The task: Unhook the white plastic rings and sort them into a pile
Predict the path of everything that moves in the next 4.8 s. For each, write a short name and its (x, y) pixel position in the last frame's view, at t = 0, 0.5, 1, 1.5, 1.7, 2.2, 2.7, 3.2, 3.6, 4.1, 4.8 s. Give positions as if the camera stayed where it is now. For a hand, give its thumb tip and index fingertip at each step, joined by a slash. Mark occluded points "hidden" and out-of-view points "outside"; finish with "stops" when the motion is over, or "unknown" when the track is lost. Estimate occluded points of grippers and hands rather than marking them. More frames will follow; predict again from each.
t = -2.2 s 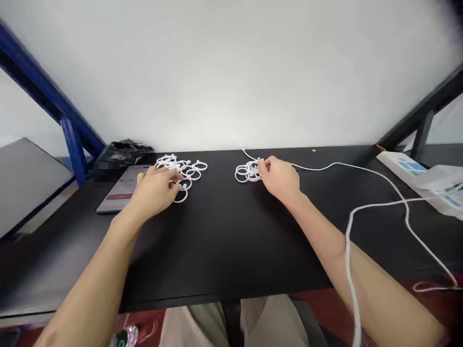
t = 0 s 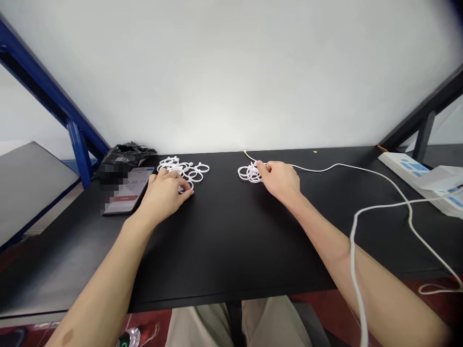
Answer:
white plastic ring: (185, 187) (216, 193) (217, 202) (218, 190) (246, 170) (263, 167) hidden hidden hidden hidden hidden
white plastic ring: hidden hidden hidden hidden (203, 177) (203, 185) (216, 203) (220, 193) (240, 172) (274, 169) hidden
white plastic ring: hidden hidden hidden hidden hidden hidden hidden hidden (187, 193) (191, 199) (217, 204)
left hand: (193, 190)/(188, 194) (222, 200)/(219, 204) (214, 193)/(214, 189) (213, 180)/(204, 171) (198, 176)/(196, 172) (199, 189)/(198, 194) (212, 195)/(213, 198) (215, 190)/(207, 192) (203, 188)/(199, 190) (187, 195)/(191, 196) (215, 199)/(210, 200)
right hand: (261, 162)/(265, 179) (221, 190)/(229, 205) (222, 199)/(233, 209) (228, 185)/(238, 198) (252, 168)/(254, 181) (264, 163)/(269, 169) (220, 198)/(226, 202) (225, 191)/(233, 204) (247, 168)/(249, 185) (280, 165)/(285, 167) (224, 199)/(230, 207)

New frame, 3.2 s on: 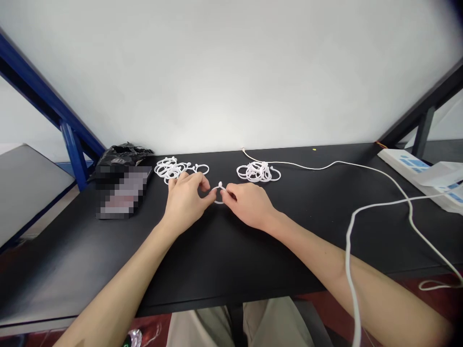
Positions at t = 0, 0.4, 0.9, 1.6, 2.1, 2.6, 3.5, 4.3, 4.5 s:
white plastic ring: (219, 194) (239, 171) (274, 168) hidden hidden hidden hidden hidden hidden
white plastic ring: hidden (185, 194) (189, 200) (216, 205) (217, 194) (261, 165) hidden hidden hidden
white plastic ring: (202, 169) (202, 169) (202, 169) (202, 169) (202, 169) (201, 169) (216, 205) (238, 170) (262, 161)
left hand: (213, 190)/(206, 193) (202, 189)/(197, 190) (185, 195)/(189, 197) (213, 199)/(209, 200) (210, 185)/(205, 185) (202, 182)/(201, 170) (211, 199)/(209, 203) (206, 184)/(198, 175) (201, 185)/(197, 180)
right hand: (224, 191)/(232, 204) (246, 168)/(248, 184) (279, 163)/(284, 165) (222, 200)/(229, 207) (227, 188)/(233, 198) (264, 159)/(268, 171) (222, 195)/(230, 201) (245, 168)/(247, 182) (261, 158)/(263, 171)

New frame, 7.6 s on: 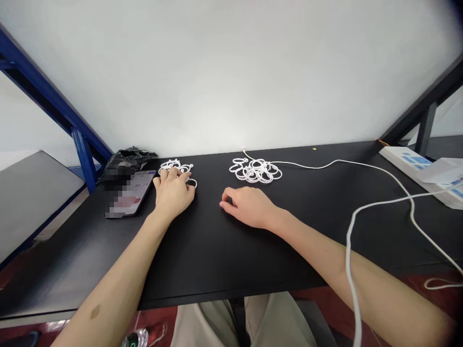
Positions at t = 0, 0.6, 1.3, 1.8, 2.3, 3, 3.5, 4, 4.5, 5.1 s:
white plastic ring: (190, 183) (217, 206) (215, 195) (259, 166) hidden hidden hidden hidden hidden hidden
white plastic ring: hidden hidden hidden (176, 182) (194, 188) (219, 202) (219, 203) (215, 192) (258, 164) hidden
left hand: (188, 183)/(190, 175) (217, 201)/(216, 199) (211, 185)/(208, 179) (176, 182)/(173, 186) (196, 189)/(194, 194) (218, 193)/(215, 201) (215, 198)/(215, 194) (211, 184)/(208, 180) (194, 187)/(193, 184) (191, 182)/(188, 189)
right hand: (223, 202)/(227, 205) (223, 200)/(228, 204) (224, 189)/(228, 201) (257, 160)/(262, 176) (241, 170)/(247, 181) (221, 196)/(227, 202) (222, 200)/(233, 210) (223, 188)/(232, 199) (252, 162)/(260, 174) (218, 202)/(223, 206)

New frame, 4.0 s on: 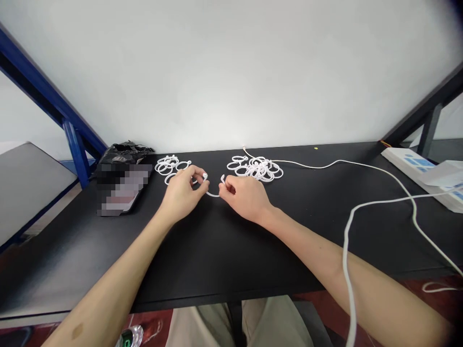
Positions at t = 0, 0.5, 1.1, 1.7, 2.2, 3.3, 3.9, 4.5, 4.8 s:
white plastic ring: (213, 190) (258, 162) hidden hidden hidden hidden hidden hidden hidden
white plastic ring: (191, 178) (192, 179) (191, 182) (216, 196) (216, 189) hidden hidden hidden hidden
white plastic ring: hidden hidden hidden hidden hidden (217, 191) (215, 191) (251, 158) (263, 163)
white plastic ring: hidden hidden hidden hidden hidden (218, 199) (215, 198) (217, 191) (212, 192)
left hand: (209, 182)/(207, 178) (191, 184)/(191, 181) (188, 179)/(186, 186) (212, 190)/(208, 189) (210, 181)/(202, 174) (213, 191)/(212, 196) (212, 187)/(209, 180) (216, 200)/(219, 193) (213, 195)/(212, 199)
right hand: (222, 186)/(231, 198) (252, 160)/(261, 172) (217, 200)/(221, 205) (221, 193)/(228, 203) (225, 183)/(232, 196) (220, 191)/(229, 200) (221, 191)/(230, 201) (252, 159)/(256, 173) (261, 159)/(265, 173)

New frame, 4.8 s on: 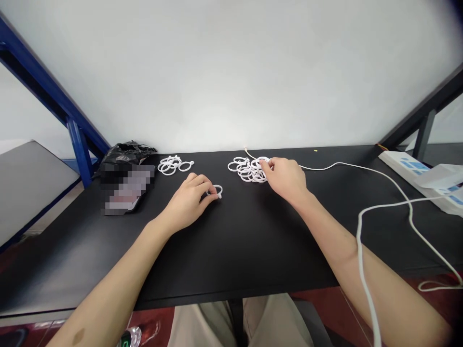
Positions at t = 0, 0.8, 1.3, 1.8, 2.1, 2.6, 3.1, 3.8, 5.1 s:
white plastic ring: (215, 192) (224, 198) (220, 189) (261, 155) (252, 154) hidden hidden hidden hidden
white plastic ring: (185, 166) (185, 166) (185, 166) (186, 165) (190, 169) (215, 180) (219, 197) (221, 192) hidden
left hand: (216, 195)/(215, 199) (223, 195)/(219, 200) (214, 182)/(212, 179) (192, 171)/(188, 168) (194, 172)/(191, 175) (211, 180)/(211, 186) (216, 192)/(218, 196) (217, 187)/(219, 184) (212, 189)/(213, 190)
right hand: (262, 160)/(267, 174) (226, 192)/(232, 201) (227, 188)/(236, 199) (265, 151)/(264, 164) (255, 150)/(260, 162) (229, 183)/(227, 175) (224, 194)/(232, 201) (227, 190)/(232, 201) (224, 186)/(228, 192)

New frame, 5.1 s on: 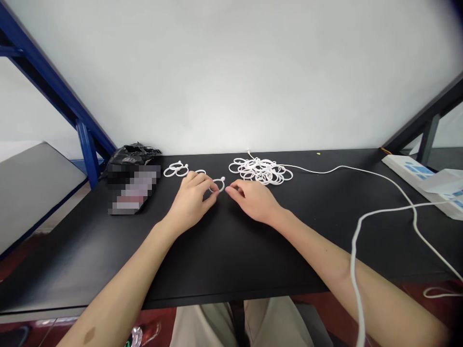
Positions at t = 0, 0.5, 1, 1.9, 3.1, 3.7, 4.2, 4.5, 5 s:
white plastic ring: (217, 185) (222, 197) (222, 198) (255, 166) hidden hidden hidden hidden hidden
white plastic ring: (200, 173) (200, 173) (200, 173) (205, 184) (219, 191) (257, 167) hidden hidden hidden
white plastic ring: hidden hidden hidden hidden hidden (192, 176) (204, 181) (205, 179) (226, 190)
white plastic ring: hidden hidden hidden hidden hidden (196, 187) (205, 194) (205, 195) hidden
left hand: (216, 191)/(217, 193) (218, 191)/(218, 188) (218, 191)/(218, 184) (209, 186)/(208, 187) (215, 182)/(213, 175) (203, 187)/(203, 185) (204, 190)/(203, 187) (207, 182)/(204, 185) (226, 197)/(223, 198)
right hand: (228, 188)/(231, 195) (228, 195)/(235, 206) (228, 195)/(232, 204) (257, 164)/(260, 176) (226, 191)/(231, 203) (256, 167)/(263, 172) (231, 191)/(231, 186) (223, 197)/(227, 197) (230, 185)/(239, 200)

